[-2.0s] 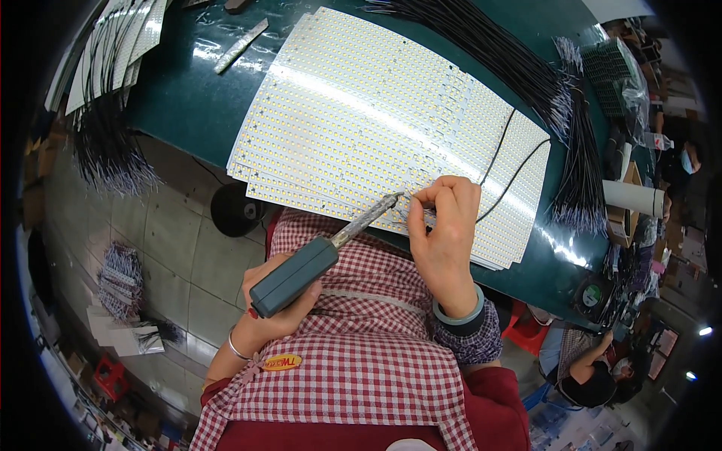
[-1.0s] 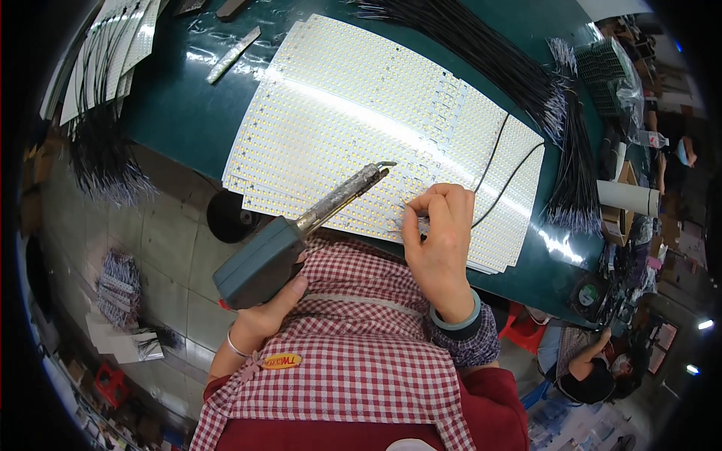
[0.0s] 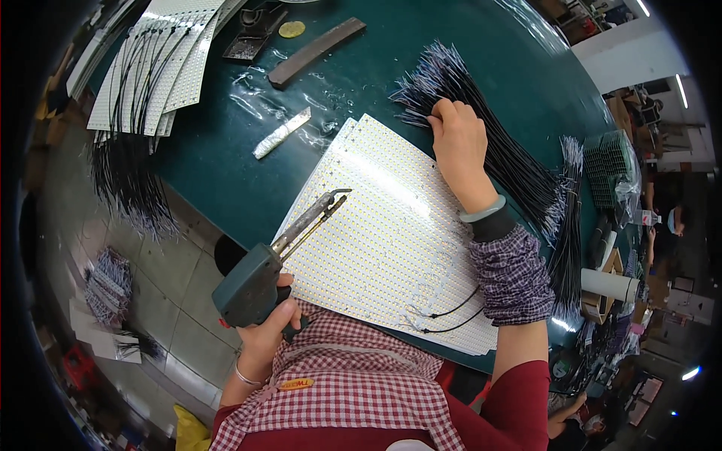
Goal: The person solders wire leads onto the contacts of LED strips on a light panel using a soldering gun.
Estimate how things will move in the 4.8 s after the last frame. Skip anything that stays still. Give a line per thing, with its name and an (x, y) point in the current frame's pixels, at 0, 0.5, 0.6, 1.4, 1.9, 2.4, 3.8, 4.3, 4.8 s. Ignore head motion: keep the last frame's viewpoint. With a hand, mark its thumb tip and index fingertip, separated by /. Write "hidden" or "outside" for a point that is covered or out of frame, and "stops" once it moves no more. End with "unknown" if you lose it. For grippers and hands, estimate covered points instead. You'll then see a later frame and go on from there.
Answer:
green soldering gun: (261, 271) (245, 268) (245, 272) (269, 282) (297, 297) (313, 311) (324, 333) (329, 334) (318, 332)
black wire lead: (487, 161) (481, 208) (481, 206) (486, 289) (484, 333) (486, 334) (485, 333) (485, 333) hidden
left hand: (288, 302)/(274, 271) (278, 298)/(258, 262) (279, 303)/(259, 267) (296, 312)/(284, 282) (317, 330)/(308, 297) (328, 342)/(326, 312) (331, 355)/(331, 338) (334, 353)/(336, 335) (326, 355)/(326, 338)
right hand: (431, 119)/(438, 115) (434, 235)/(433, 228) (430, 237)/(426, 224) (668, 316)/(681, 296) (432, 284)/(434, 280) (429, 289)/(435, 289) (428, 296)/(435, 298) (428, 296)/(435, 298) unknown

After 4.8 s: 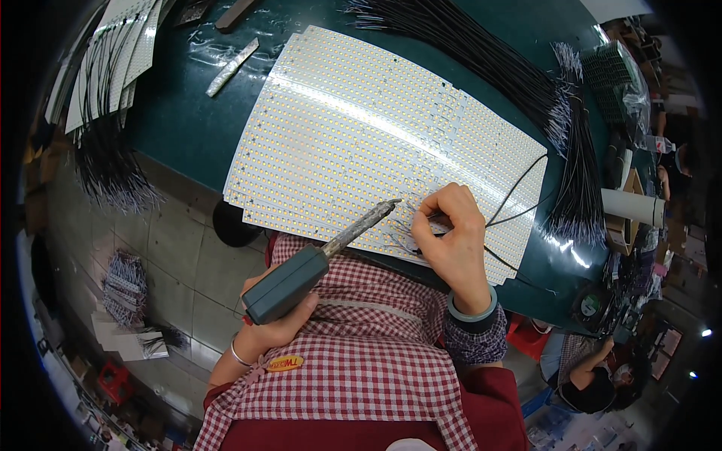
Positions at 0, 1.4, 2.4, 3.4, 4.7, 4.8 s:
green soldering gun: (300, 273) (302, 274) (233, 202) (224, 205) (308, 254) (310, 255)
left hand: (312, 300)/(309, 279) (314, 297)/(312, 276) (257, 250)/(255, 204) (249, 252)/(243, 212) (319, 288)/(317, 269) (322, 286)/(318, 273)

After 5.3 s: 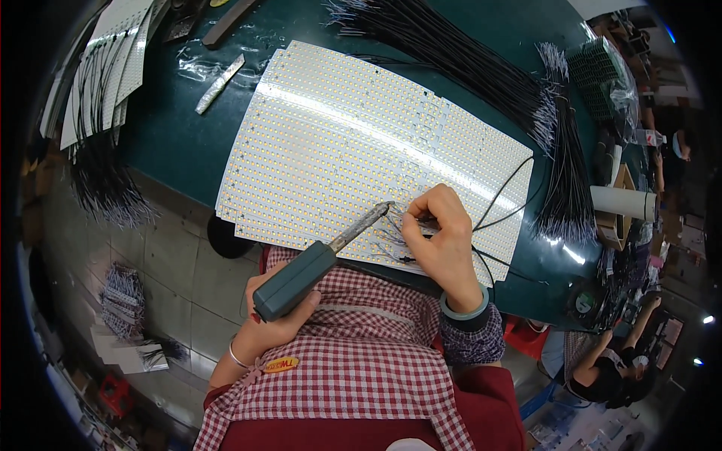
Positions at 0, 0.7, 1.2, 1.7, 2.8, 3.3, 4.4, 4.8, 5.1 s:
green soldering gun: (307, 269) (294, 265) (266, 260) (222, 229) (300, 267) (282, 263) (224, 240) (194, 207) (191, 211)
black wire lead: (486, 267) (487, 268) (491, 267) (494, 269) (489, 266) (491, 267) (495, 250) stops
left hand: (317, 296)/(312, 280) (308, 300)/(306, 273) (286, 285)/(282, 261) (257, 278)/(259, 260) (307, 298)/(307, 277) (302, 295)/(298, 274) (254, 265)/(241, 237) (236, 237)/(232, 215) (224, 245)/(221, 228)
right hand: (410, 217)/(418, 218) (409, 213)/(418, 212) (399, 208)/(402, 202) (381, 201)/(389, 199) (401, 210)/(410, 210) (403, 208)/(412, 208) (362, 64)/(354, 59) (343, 65)/(349, 66) (341, 56)/(344, 57)

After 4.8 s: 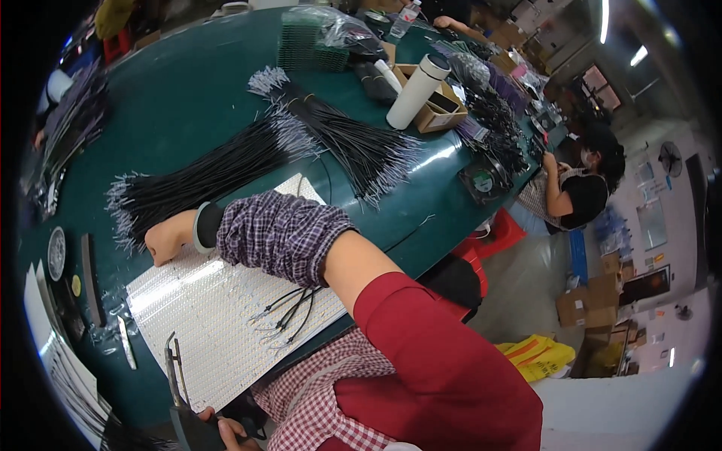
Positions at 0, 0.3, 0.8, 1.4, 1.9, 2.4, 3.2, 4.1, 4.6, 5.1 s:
green soldering gun: (187, 421) (188, 424) (187, 426) (203, 409) (242, 402) (255, 396) (262, 397) stops
black wire lead: hidden hidden (201, 197) (260, 232) (330, 268) (332, 264) (330, 264) stops
left hand: (224, 415)/(210, 406) (224, 425)/(213, 417) (232, 428)/(218, 420) (237, 410)/(216, 397) (274, 409)/(248, 395) (281, 404)/(266, 398) (285, 405)/(271, 399) stops
right hand: (162, 262)/(166, 256) (154, 260)/(158, 256) (135, 234)/(135, 233) (242, 181)/(236, 178) (257, 305)/(257, 301) (271, 305)/(272, 301) (272, 306)/(273, 303) (274, 306)/(275, 303) (270, 312)/(266, 307) (267, 307)/(268, 303)

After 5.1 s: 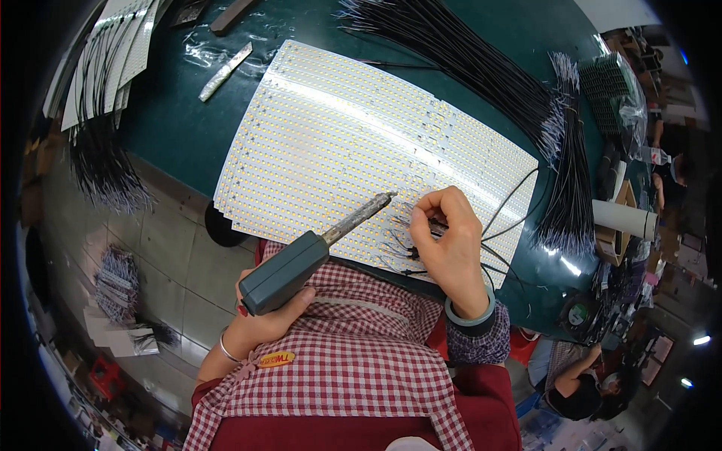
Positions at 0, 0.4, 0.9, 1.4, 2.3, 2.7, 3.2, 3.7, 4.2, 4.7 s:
green soldering gun: (298, 262) (299, 261) (300, 260) (307, 264) (286, 254) (254, 223) (267, 219) (264, 227) (291, 241) (302, 247)
black wire lead: hidden hidden hidden hidden hidden hidden (468, 66) (489, 146) (498, 233) (494, 229)
left hand: (311, 293)/(305, 278) (311, 292)/(305, 276) (312, 291)/(306, 275) (315, 294)/(312, 273) (304, 290)/(297, 264) (278, 260)/(270, 227) (288, 253)/(278, 230) (291, 261)/(279, 232) (309, 279)/(301, 246) (313, 282)/(308, 259)
right hand: (417, 213)/(424, 212) (418, 214)/(424, 212) (424, 204)/(431, 201) (414, 211)/(421, 207) (419, 217)/(425, 208) (404, 72)/(404, 64) (441, 11)/(439, 12) (617, 214)/(618, 190) (421, 199)/(426, 197) (416, 197)/(425, 196)

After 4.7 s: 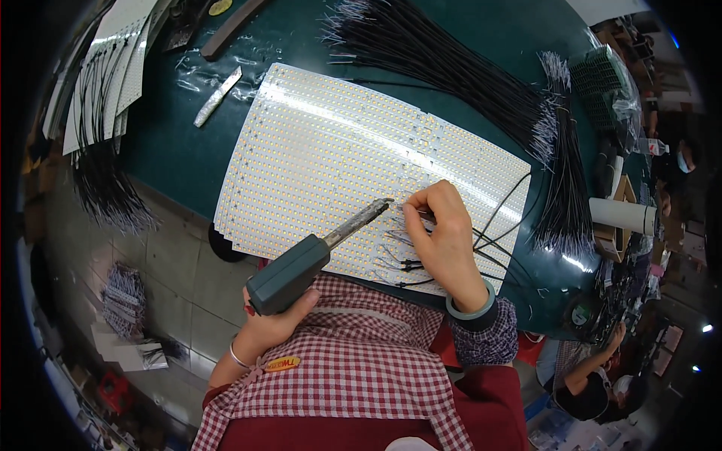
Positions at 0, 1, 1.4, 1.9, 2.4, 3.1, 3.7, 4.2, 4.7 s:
green soldering gun: (300, 264) (307, 267) (306, 270) (297, 271) (295, 269) (302, 269) (293, 271) (262, 246) (215, 243)
black wire lead: (486, 238) (489, 237) (488, 238) (487, 238) (487, 242) (486, 242) (487, 242) (474, 239) (460, 236)
left hand: (312, 297)/(306, 274) (319, 295)/(312, 281) (316, 298)/(313, 276) (313, 298)/(306, 282) (312, 297)/(303, 279) (314, 295)/(309, 277) (309, 297)/(306, 277) (288, 281)/(281, 250) (248, 272)/(227, 236)
right hand: (408, 210)/(416, 209) (410, 212)/(416, 208) (410, 211)/(416, 209) (412, 212)/(418, 209) (411, 216)/(414, 211) (411, 210)/(417, 210) (408, 209)/(415, 209) (416, 204)/(420, 199) (355, 82)/(356, 73)

